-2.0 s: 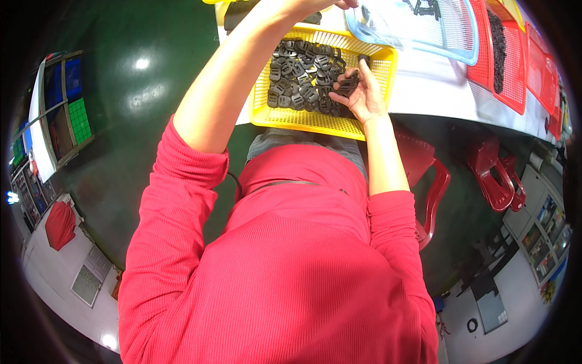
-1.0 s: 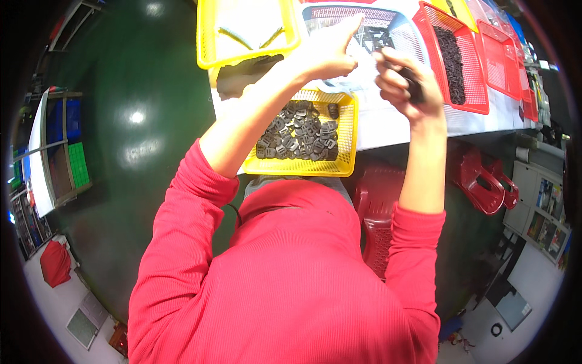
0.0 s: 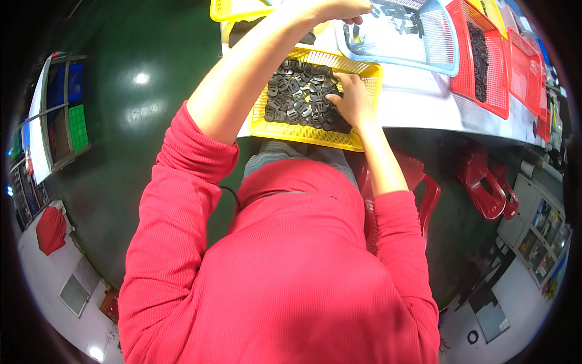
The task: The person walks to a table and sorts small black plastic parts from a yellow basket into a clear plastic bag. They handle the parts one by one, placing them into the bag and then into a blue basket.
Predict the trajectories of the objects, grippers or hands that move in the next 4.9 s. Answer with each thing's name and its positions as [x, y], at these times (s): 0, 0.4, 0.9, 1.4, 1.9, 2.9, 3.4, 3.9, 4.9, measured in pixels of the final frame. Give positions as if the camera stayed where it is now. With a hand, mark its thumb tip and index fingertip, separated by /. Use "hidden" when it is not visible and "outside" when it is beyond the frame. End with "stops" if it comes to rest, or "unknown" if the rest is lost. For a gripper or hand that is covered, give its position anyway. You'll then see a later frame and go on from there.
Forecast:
handful of black plastic buckles: hidden [339, 93] [332, 88] [346, 85] [357, 62] [381, 11] hidden hidden hidden
left hand: [378, 5]/outside outside outside [366, 1]/outside [365, 2]/outside [377, 17]/[380, 4] [375, 6]/outside [359, 5]/outside [365, 8]/outside
right hand: [333, 95]/[337, 80] [330, 95]/[332, 89] [330, 92]/[332, 81] [338, 85]/[340, 82] [320, 74]/[333, 81] [369, 15]/[370, 16] [342, 83]/[343, 68] [317, 90]/[312, 76] [336, 81]/[332, 79]

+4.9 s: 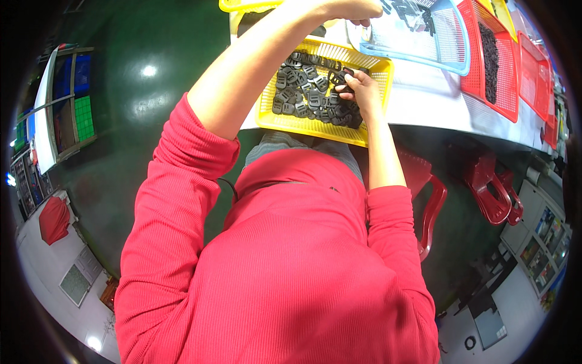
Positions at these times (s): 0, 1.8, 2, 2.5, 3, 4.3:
handful of black plastic buckles: [345, 82] [450, 24] hidden hidden hidden hidden
left hand: [377, 1]/outside [378, 5]/[375, 4] [389, 16]/[392, 8] [378, 3]/outside [375, 2]/outside [371, 5]/outside
right hand: [346, 76]/[342, 74] [435, 24]/[440, 35] [380, 12]/[396, 10] [342, 90]/[348, 68] [340, 92]/[336, 80] [343, 98]/[343, 88]

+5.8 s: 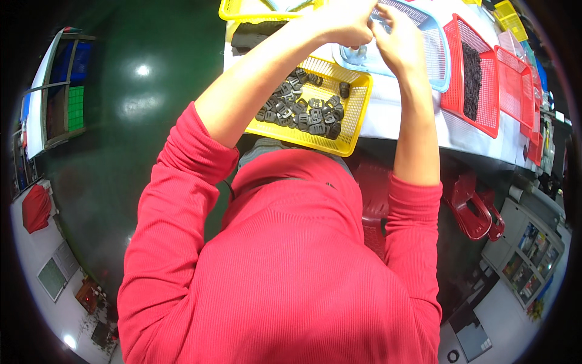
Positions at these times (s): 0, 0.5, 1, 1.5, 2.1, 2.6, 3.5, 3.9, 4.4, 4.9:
clear plastic bag: [359, 53] [361, 45] [362, 45] [360, 43] [359, 42] [359, 38] [365, 44] stops
handful of black plastic buckles: hidden hidden [329, 101] [331, 93] [313, 96] [345, 88] hidden hidden hidden hidden
handful of black plastic buckles: hidden hidden hidden hidden hidden hidden hidden hidden [313, 111] [320, 100]
left hand: [369, 30]/[373, 21] [362, 20]/[365, 10] [355, 26]/[358, 19] [356, 24]/[358, 18] [353, 27]/[355, 22] [355, 23]/[363, 17] [365, 24]/[373, 14] [357, 27]/[362, 21] [363, 25]/[367, 15] [358, 24]/outside
right hand: [374, 18]/[379, 6] [331, 117]/[333, 99] [322, 102]/[322, 99] [333, 91]/[330, 85] [315, 100]/[311, 91] [341, 97]/[344, 88] [320, 116]/[321, 97] [313, 119]/[317, 101] [312, 116]/[316, 105] [308, 87]/[310, 89]

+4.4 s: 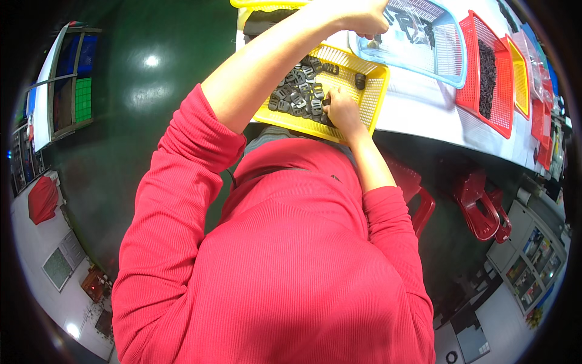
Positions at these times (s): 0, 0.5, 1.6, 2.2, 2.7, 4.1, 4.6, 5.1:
handful of black plastic buckles: [326, 102] [335, 90] [349, 93] [399, 19] hidden hidden hidden hidden
handful of black plastic buckles: hidden hidden hidden hidden hidden [332, 86] [323, 87] [416, 71]
left hand: [381, 15]/[385, 5] [376, 13]/outside [371, 18]/[378, 13] [380, 27]/[378, 17] [376, 11]/outside [367, 23]/[370, 17] stops
right hand: [326, 106]/[330, 96] [323, 77]/[325, 79] [345, 81]/[348, 91] [397, 13]/[400, 12] [312, 84]/[322, 66] [332, 83]/[328, 72] [320, 82]/[329, 83] [397, 52]/[389, 54]

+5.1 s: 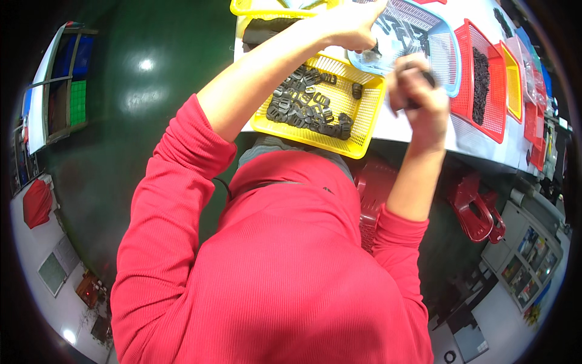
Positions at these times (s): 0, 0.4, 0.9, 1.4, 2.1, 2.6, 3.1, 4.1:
handful of black plastic buckles: [416, 87] [390, 32] hidden hidden hidden hidden hidden hidden
handful of black plastic buckles: hidden hidden hidden [323, 102] [329, 97] [364, 73] [420, 39] hidden
left hand: [371, 35]/[374, 26] [382, 39]/[386, 31] [379, 29]/[385, 14] [376, 24]/[385, 11] [367, 24]/[376, 14] [371, 24]/[376, 15] [370, 31]/[373, 23] [376, 24]/[380, 18]
right hand: [398, 69]/[391, 69] [381, 34]/[389, 33] [314, 111]/[321, 91] [319, 108]/[321, 97] [319, 85]/[319, 86] [311, 79]/[322, 78] [400, 41]/[405, 35] [329, 101]/[325, 95]

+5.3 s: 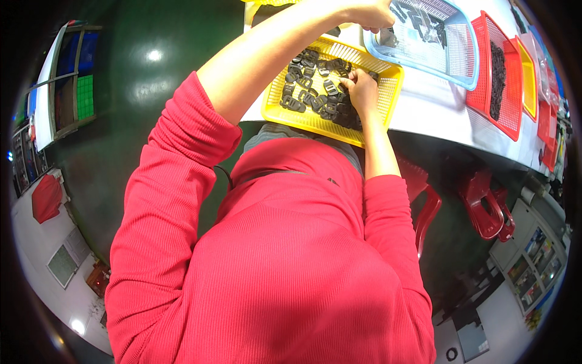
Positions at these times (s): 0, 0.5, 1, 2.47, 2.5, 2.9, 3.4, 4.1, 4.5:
clear plastic bag: [391, 35] [390, 35] [389, 32] [406, 44] [405, 46] [391, 29] stops
handful of black plastic buckles: [350, 82] [346, 83] [366, 88] hidden hidden hidden hidden hidden hidden
left hand: [382, 13]/[384, 10] [382, 17]/[387, 9] [383, 15]/[387, 7] [400, 37]/outside [400, 37]/outside [388, 24]/outside [384, 19]/[384, 16] [382, 17]/[383, 14] [382, 14]/[384, 11]
right hand: [341, 79]/[351, 78] [341, 86]/[352, 82] [360, 68]/[356, 67] [408, 29]/[415, 30] [404, 26]/[411, 27] [408, 15]/[408, 5] [330, 113]/[329, 86] [342, 87]/[340, 84] [325, 89]/[339, 85]

